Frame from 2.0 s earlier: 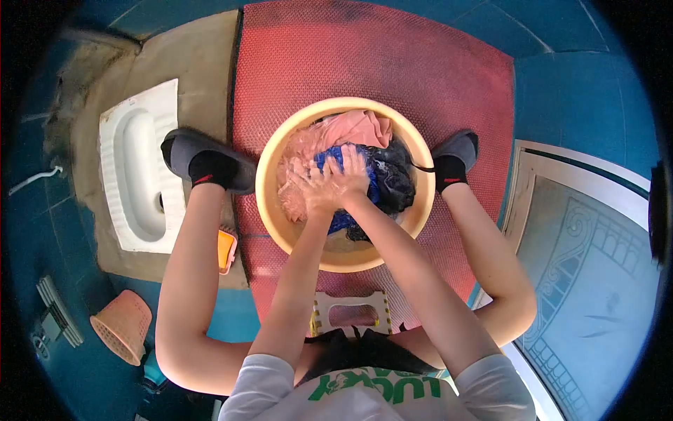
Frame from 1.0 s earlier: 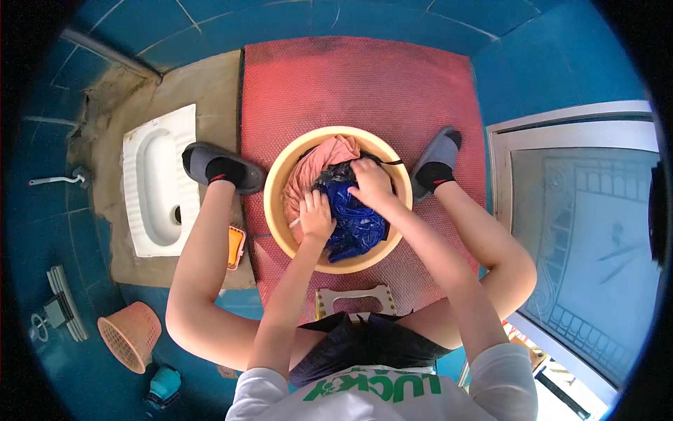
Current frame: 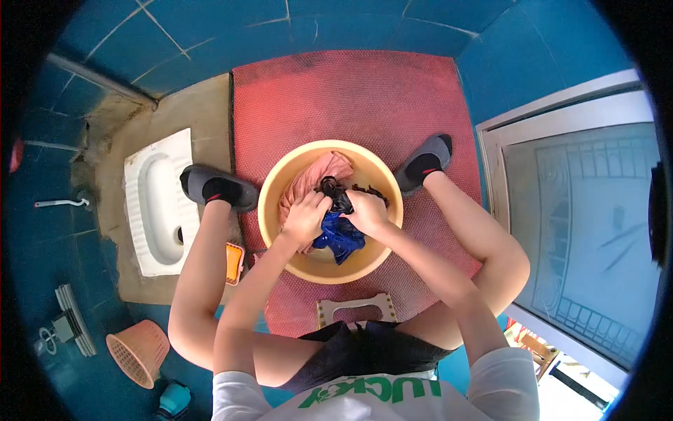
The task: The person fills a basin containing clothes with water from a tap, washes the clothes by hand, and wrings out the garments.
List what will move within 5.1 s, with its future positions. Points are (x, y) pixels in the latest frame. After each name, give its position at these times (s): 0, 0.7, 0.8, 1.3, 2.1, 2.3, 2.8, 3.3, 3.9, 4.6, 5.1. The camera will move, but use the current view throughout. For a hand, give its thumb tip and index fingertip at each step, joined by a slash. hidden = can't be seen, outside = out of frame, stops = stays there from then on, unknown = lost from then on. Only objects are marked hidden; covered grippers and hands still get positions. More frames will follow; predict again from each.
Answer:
blue garment: (339, 234) (327, 262) (329, 262) (326, 245) (316, 197) (316, 197) (315, 185) (309, 193) (337, 215) (335, 228) (330, 206)
black garment: (345, 197) (342, 220) (342, 220) (357, 227) (349, 218) (347, 218) (346, 235) (345, 229) (346, 210) (370, 210) (370, 210)
left hand: (320, 218)/(326, 206) (333, 234)/(328, 216) (338, 227)/(332, 206) (339, 197)/(330, 184) (326, 223)/(318, 227) (320, 239)/(317, 223) (335, 218)/(324, 190) (325, 216)/(326, 198) (326, 225)/(327, 206) (332, 265)/(331, 245) (341, 247)/(317, 201)
right hand: (341, 215)/(350, 202) (350, 252)/(354, 209) (348, 250)/(350, 198) (345, 204)/(345, 176) (339, 251)/(344, 227) (338, 266)/(342, 232) (340, 227)/(327, 187) (341, 222)/(336, 203) (352, 225)/(347, 211) (353, 262)/(349, 244) (341, 238)/(333, 194)

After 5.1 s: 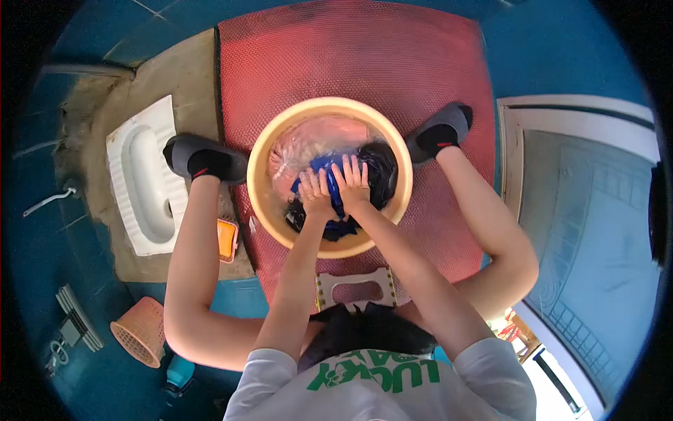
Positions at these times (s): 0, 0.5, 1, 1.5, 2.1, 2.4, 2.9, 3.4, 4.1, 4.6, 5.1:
pink shorts with white trim: (305, 142) (305, 142) (305, 142) (316, 167) (310, 194) (324, 188) (339, 183) (322, 166) (331, 197) (336, 187) (332, 185)
blue garment: (332, 179) (327, 165) (335, 189) (342, 218) (344, 245) stops
left hand: (343, 221)/(318, 171) (339, 207)/(314, 161) (348, 233)/(326, 191) (301, 212)/(287, 197) (298, 204)/(284, 194) (313, 209)/(298, 194) (331, 246)/(318, 212) (240, 332)/(232, 241) (252, 240)/(243, 200) (286, 223)/(277, 198) (332, 199)/(317, 180)
right hand: (343, 210)/(336, 163) (341, 187)/(334, 149) (356, 232)/(343, 184) (360, 244)/(357, 214) (334, 235)/(337, 211) (346, 222)/(345, 200) (417, 240)/(405, 218) (513, 279)/(496, 240) (463, 229)/(457, 215) (410, 214)/(415, 196) (365, 192)/(368, 180)

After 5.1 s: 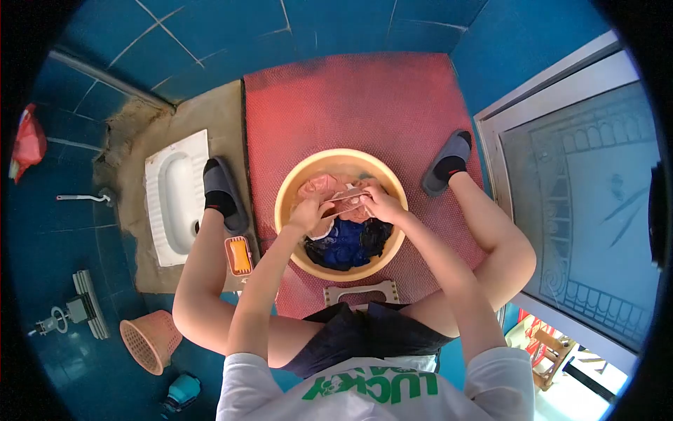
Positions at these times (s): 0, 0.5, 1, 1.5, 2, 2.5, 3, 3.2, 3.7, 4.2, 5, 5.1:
left hand: (331, 202)/(321, 192) (291, 223)/(299, 206) (290, 219)/(308, 211) (325, 220)/(321, 185) (331, 214)/(323, 189) (320, 211)/(320, 193) (302, 226)/(299, 220) (303, 235)/(305, 227) (304, 232)/(299, 218) (274, 195)/(285, 185) (278, 197)/(285, 172) (292, 210)/(295, 185)
right hand: (360, 199)/(363, 191) (368, 208)/(364, 204) (375, 203)/(359, 197) (352, 204)/(350, 179) (335, 209)/(339, 179) (359, 199)/(352, 187) (378, 210)/(367, 199) (377, 223)/(367, 211) (379, 217)/(370, 208) (397, 171)/(376, 148) (398, 175)/(377, 157) (386, 187)/(376, 173)

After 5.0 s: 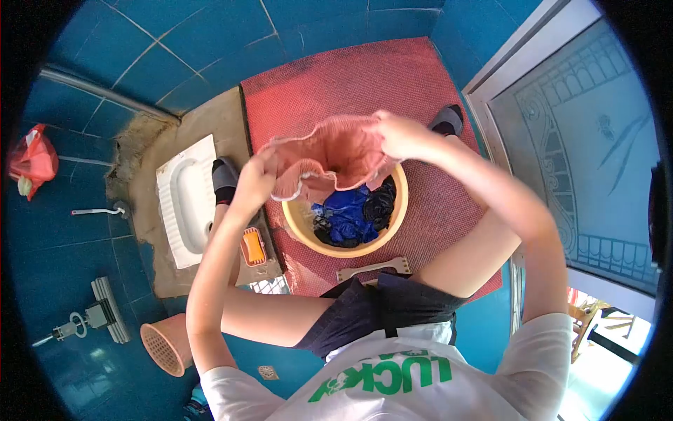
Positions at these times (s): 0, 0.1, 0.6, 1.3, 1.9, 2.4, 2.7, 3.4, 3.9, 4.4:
pink shorts with white trim: (327, 158) (331, 170) (338, 186) (334, 179) (323, 157) (311, 126) (319, 139) (337, 187) (341, 197) (339, 185)
left hand: (278, 172)/(283, 150) (295, 189)/(296, 166) (320, 183)/(316, 179) (321, 179)/(319, 176) (275, 156)/(273, 132) (250, 94)/(263, 68) (265, 122)/(277, 91) (313, 193)/(308, 171) (321, 186)/(317, 180) (314, 203)/(310, 177)
right hand: (384, 141)/(364, 128) (379, 158)/(369, 148) (351, 173)/(352, 172) (351, 172)/(353, 172) (368, 138)/(355, 128) (361, 80)/(327, 79) (347, 99)/(324, 94) (356, 180)/(352, 170) (342, 180)/(342, 178) (356, 176)/(352, 169)

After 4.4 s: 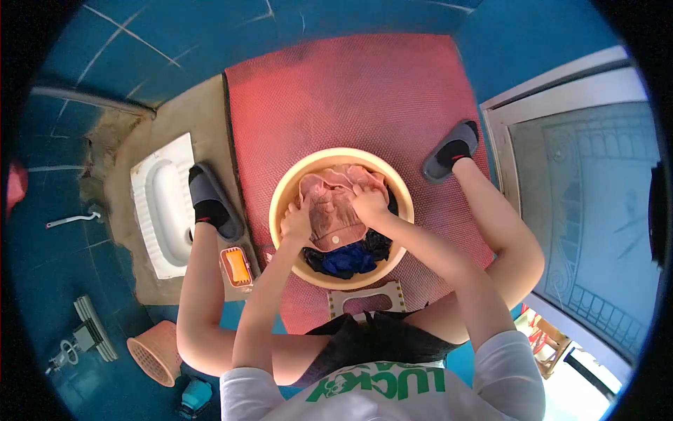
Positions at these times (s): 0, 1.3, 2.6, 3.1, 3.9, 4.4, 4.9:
pink shorts with white trim: (336, 207) (318, 253) (338, 209) (337, 203) (346, 234) (341, 226) (337, 205)
left hand: (306, 226)/(302, 195) (279, 276)/(284, 175) (322, 195)/(318, 185) (303, 212)/(298, 196) (229, 213)/(244, 176) (273, 224)/(277, 200) (316, 208)/(313, 191)
right hand: (356, 200)/(352, 190) (374, 225)/(341, 191) (343, 185)/(345, 183) (371, 202)/(368, 196) (429, 193)/(391, 182) (392, 200)/(364, 188) (358, 193)/(349, 178)

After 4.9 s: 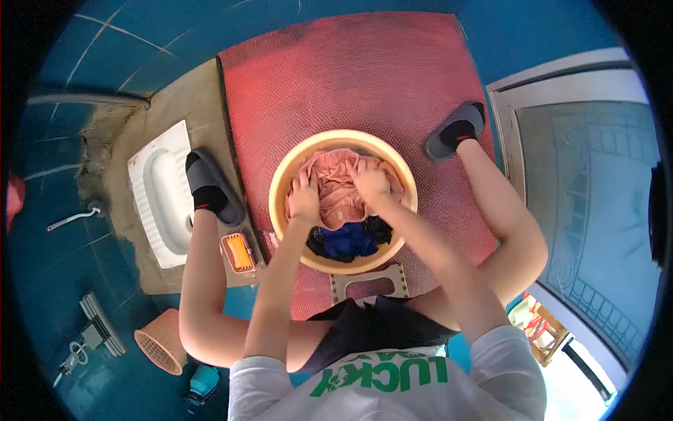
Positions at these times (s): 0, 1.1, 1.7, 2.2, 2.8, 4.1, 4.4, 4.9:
pink shorts with white trim: (339, 187) (340, 187) (350, 218) (341, 204) (338, 208) (338, 195) (340, 185) (335, 179)
left hand: (317, 192)/(313, 173) (297, 216)/(294, 212) (295, 252)/(290, 248) (289, 224)/(289, 209) (249, 226)/(250, 215) (296, 206)/(285, 191) (347, 213)/(334, 179) (343, 198)/(324, 192)
right hand: (359, 175)/(350, 160) (395, 194)/(389, 185) (420, 220)/(417, 223) (403, 213)/(402, 200) (427, 188)/(430, 180) (387, 187)/(384, 165) (355, 212)/(351, 172) (358, 204)/(366, 200)

